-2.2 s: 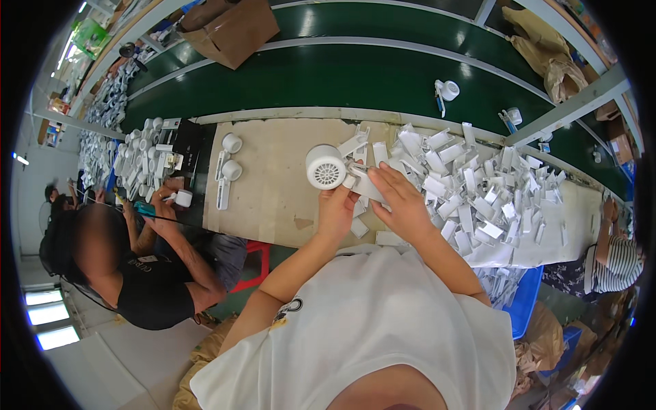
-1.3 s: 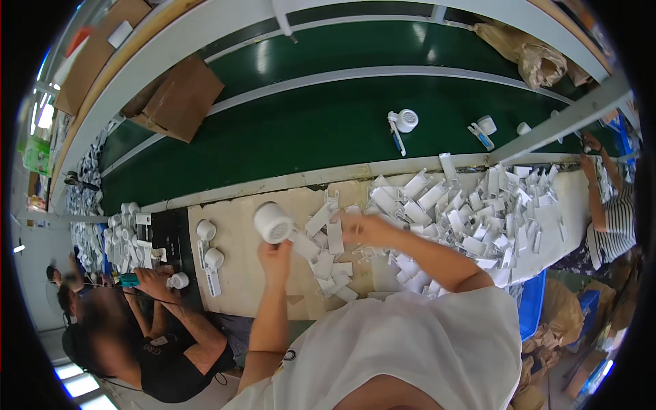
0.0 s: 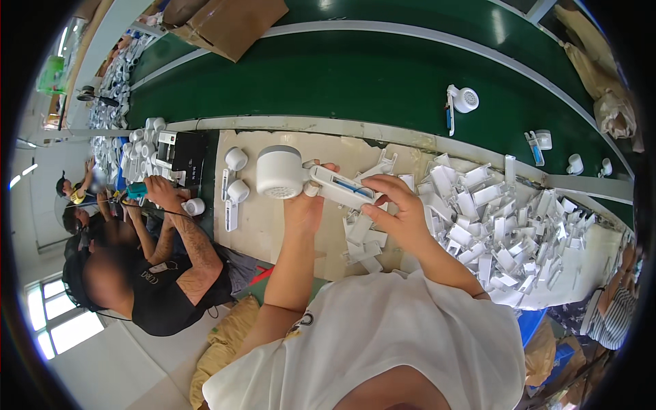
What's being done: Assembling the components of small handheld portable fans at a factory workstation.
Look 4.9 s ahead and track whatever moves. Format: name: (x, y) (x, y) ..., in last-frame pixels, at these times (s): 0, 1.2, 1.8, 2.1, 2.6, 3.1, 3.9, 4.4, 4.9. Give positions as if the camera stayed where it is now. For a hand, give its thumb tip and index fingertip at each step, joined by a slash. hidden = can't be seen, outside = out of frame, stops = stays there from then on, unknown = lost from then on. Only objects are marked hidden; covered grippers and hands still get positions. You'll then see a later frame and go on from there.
white handheld fan: (305, 177) (332, 218) (325, 226) (336, 237) (324, 221) (337, 200) (257, 192) stops
white handheld fan: (460, 105) (460, 105) (460, 105) (460, 105) (460, 105) (460, 105) (381, 126) (401, 234) (389, 277)
white plastic handle cover: (341, 194) (369, 228) (367, 242) (375, 262) (363, 250) (368, 225) hidden hidden hidden
left hand: (316, 188)/(314, 161) (346, 229)/(343, 206) (337, 236)/(334, 213) (345, 247)/(350, 222) (335, 237)/(336, 219) (339, 207)/(338, 195) (309, 184)/(311, 173) (376, 246)/(382, 218) (365, 264)/(380, 251)
right hand: (367, 209)/(367, 184) (387, 238)/(392, 219) (389, 263)/(400, 230) (404, 261)/(400, 254) (391, 260)/(393, 234) (371, 243)/(380, 237) (393, 142)/(388, 107) (399, 236)/(414, 208) (416, 282)/(418, 236)

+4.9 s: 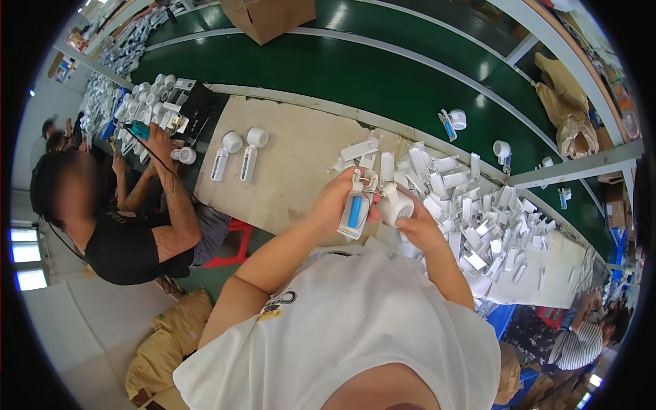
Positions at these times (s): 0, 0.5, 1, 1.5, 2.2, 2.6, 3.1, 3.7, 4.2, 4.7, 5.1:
white handheld fan: (377, 205) (406, 192) (391, 197) (349, 162) (357, 152) (352, 165) (317, 141) (331, 159) (341, 166) (343, 167) (348, 162)
white plastic handle cover: hidden hidden hidden hidden hidden hidden hidden (377, 217) (392, 200) (367, 189) (369, 180)
left hand: (360, 183)/(372, 176) (379, 204)/(380, 194) (373, 220)/(368, 205) (341, 199)/(347, 193) (345, 191)/(347, 182) (345, 208)/(342, 198) (322, 168)/(331, 167) (330, 174)/(336, 167) (338, 174)/(346, 166) (335, 174)/(344, 162) (347, 172)/(347, 158)
right hand: (400, 218)/(400, 180) (430, 198)/(424, 178) (404, 207)/(394, 182) (372, 180)/(358, 155) (393, 179)/(378, 164) (374, 191)/(356, 167) (357, 158)/(343, 149) (387, 231)/(386, 217) (395, 207)/(398, 191) (372, 194)/(375, 180) (368, 183)/(377, 170)

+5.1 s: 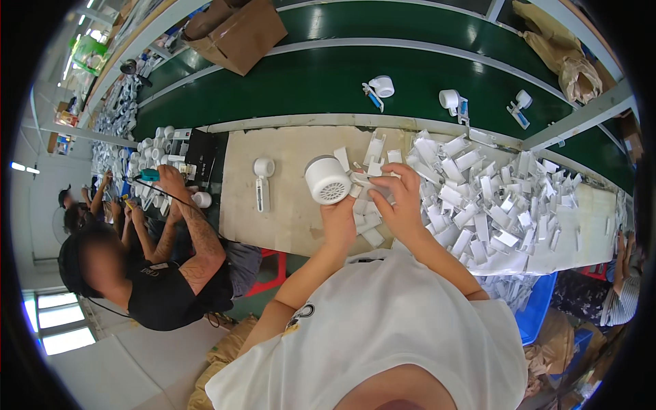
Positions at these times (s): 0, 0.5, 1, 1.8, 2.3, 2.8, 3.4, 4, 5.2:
white handheld fan: (342, 182) (330, 165) (278, 190) stops
white handheld fan: (378, 90) (378, 90) (362, 94) (385, 205) (404, 206) (411, 205) (401, 217) (335, 177) (349, 190)
white plastic handle cover: (375, 189) (360, 180) hidden hidden hidden hidden hidden hidden hidden
white plastic handle cover: hidden hidden hidden (371, 151) (371, 151) (371, 151) (371, 151) (371, 148) (372, 195)
left hand: (352, 186)/(349, 171) (334, 170)/(335, 160) (282, 203)/(270, 196) (365, 175)/(391, 179) (383, 225)/(393, 207) (387, 217)/(391, 209) (392, 236)/(384, 223) (338, 182)/(349, 177) (359, 197)/(363, 186)
right hand: (375, 191)/(381, 177) (366, 193)/(375, 188) (375, 96)/(364, 79) (410, 230)/(384, 198) (429, 210)/(420, 182) (435, 207)/(422, 197) (418, 225)/(395, 198) (368, 152)/(378, 128) (374, 199)/(363, 175)

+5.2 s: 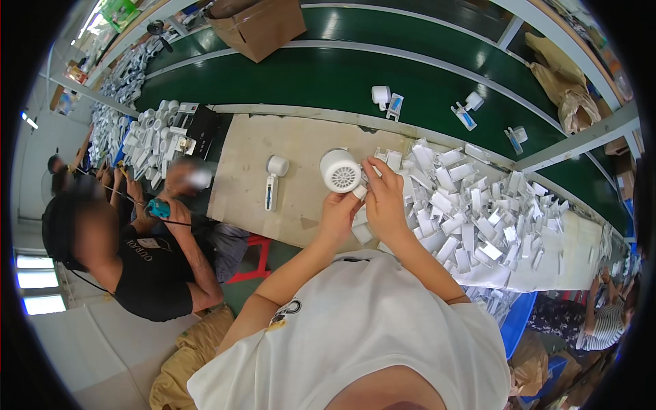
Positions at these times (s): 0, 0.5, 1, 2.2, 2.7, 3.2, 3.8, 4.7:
white handheld fan: (347, 177) (333, 171) (333, 154) (262, 176) (254, 169) stops
white handheld fan: (386, 100) (386, 100) (386, 100) (355, 93) (349, 138) (357, 188) (390, 192) (382, 188)
white plastic handle cover: (369, 184) (364, 189) (352, 173) hidden hidden hidden hidden hidden
left hand: (356, 188)/(360, 179) (334, 174)/(337, 166) (339, 158)/(339, 149) (262, 187)/(255, 180) (357, 173)/(350, 141) (347, 166)/(363, 168) (365, 193)/(376, 183) (368, 207)/(365, 192)
right hand: (370, 190)/(362, 166) (371, 201)/(373, 189) (357, 189)/(364, 197) (359, 112)/(363, 100) (364, 147)/(359, 148) (373, 213)/(385, 167) (417, 193)/(421, 177) (403, 198)/(384, 165)

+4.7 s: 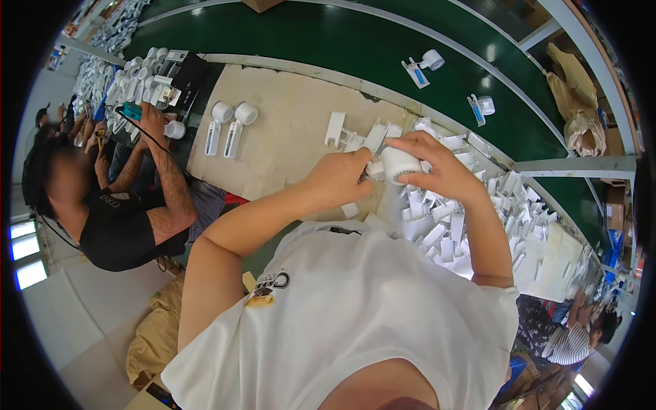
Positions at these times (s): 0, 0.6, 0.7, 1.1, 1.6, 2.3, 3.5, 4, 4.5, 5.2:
white handheld fan: (387, 167) (291, 140) (287, 145) (296, 145) (330, 143) (316, 133) (255, 124) stops
white handheld fan: (423, 67) (423, 67) (423, 67) (423, 67) (423, 67) (423, 67) (377, 38) (338, 70) (363, 136) (399, 181)
white plastic handle cover: (393, 134) (393, 134) (393, 134) (357, 129) (373, 137) (351, 163) hidden hidden hidden hidden
left hand: (365, 182)/(363, 165) (297, 143)/(306, 142) (290, 146)/(299, 144) (295, 147)/(306, 140) (331, 160)/(336, 147) (324, 137)/(329, 124) (261, 137)/(252, 128) (326, 97)/(337, 99) (334, 123)/(361, 133) (367, 179)/(369, 169)
right hand: (406, 180)/(392, 141) (361, 151)/(360, 147) (357, 152)/(361, 146) (356, 151)/(373, 129) (353, 151)/(360, 124) (347, 168)/(352, 131) (363, 77)/(371, 75) (348, 109)/(351, 112) (362, 170)/(389, 128) (413, 178)/(419, 158)

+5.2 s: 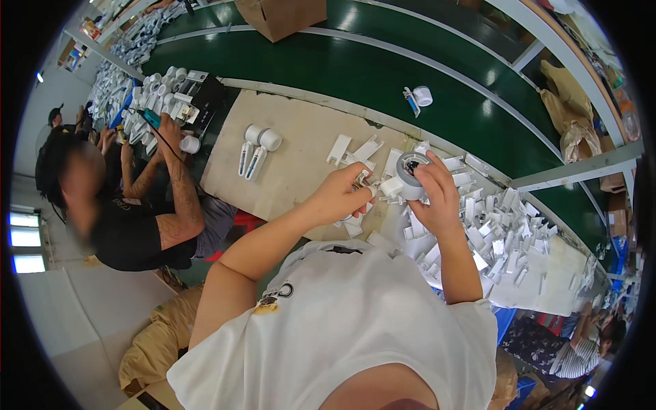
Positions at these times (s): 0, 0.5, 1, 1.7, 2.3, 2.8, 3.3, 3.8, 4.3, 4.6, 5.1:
white handheld fan: (395, 182) (385, 201) (336, 153) (331, 137) (331, 141) (333, 131) (278, 148) (274, 154) stops
white handheld fan: (418, 98) (418, 98) (418, 98) (418, 98) (418, 98) (418, 98) (374, 82) (371, 148) (371, 193) (389, 182) (393, 174)
white plastic handle cover: (368, 150) (368, 150) (371, 149) (356, 161) (361, 164) (350, 151) hidden hidden hidden hidden hidden
left hand: (369, 192)/(371, 184) (369, 222)/(368, 208) (334, 164)/(346, 165) (331, 146)/(340, 141) (339, 148)/(342, 138) (317, 151)/(313, 142) (294, 160)/(289, 148) (359, 162)/(365, 151) (359, 177)/(365, 165) (366, 182)/(371, 176) (371, 189)/(376, 180)
right hand: (411, 192)/(415, 171) (399, 215)/(384, 181) (361, 152)/(380, 136) (358, 177)/(360, 147) (369, 173)/(371, 168) (358, 160)/(364, 151) (377, 102)/(381, 87) (388, 182)/(374, 155) (394, 223)/(391, 174) (414, 195)/(406, 174) (411, 189)/(411, 181)

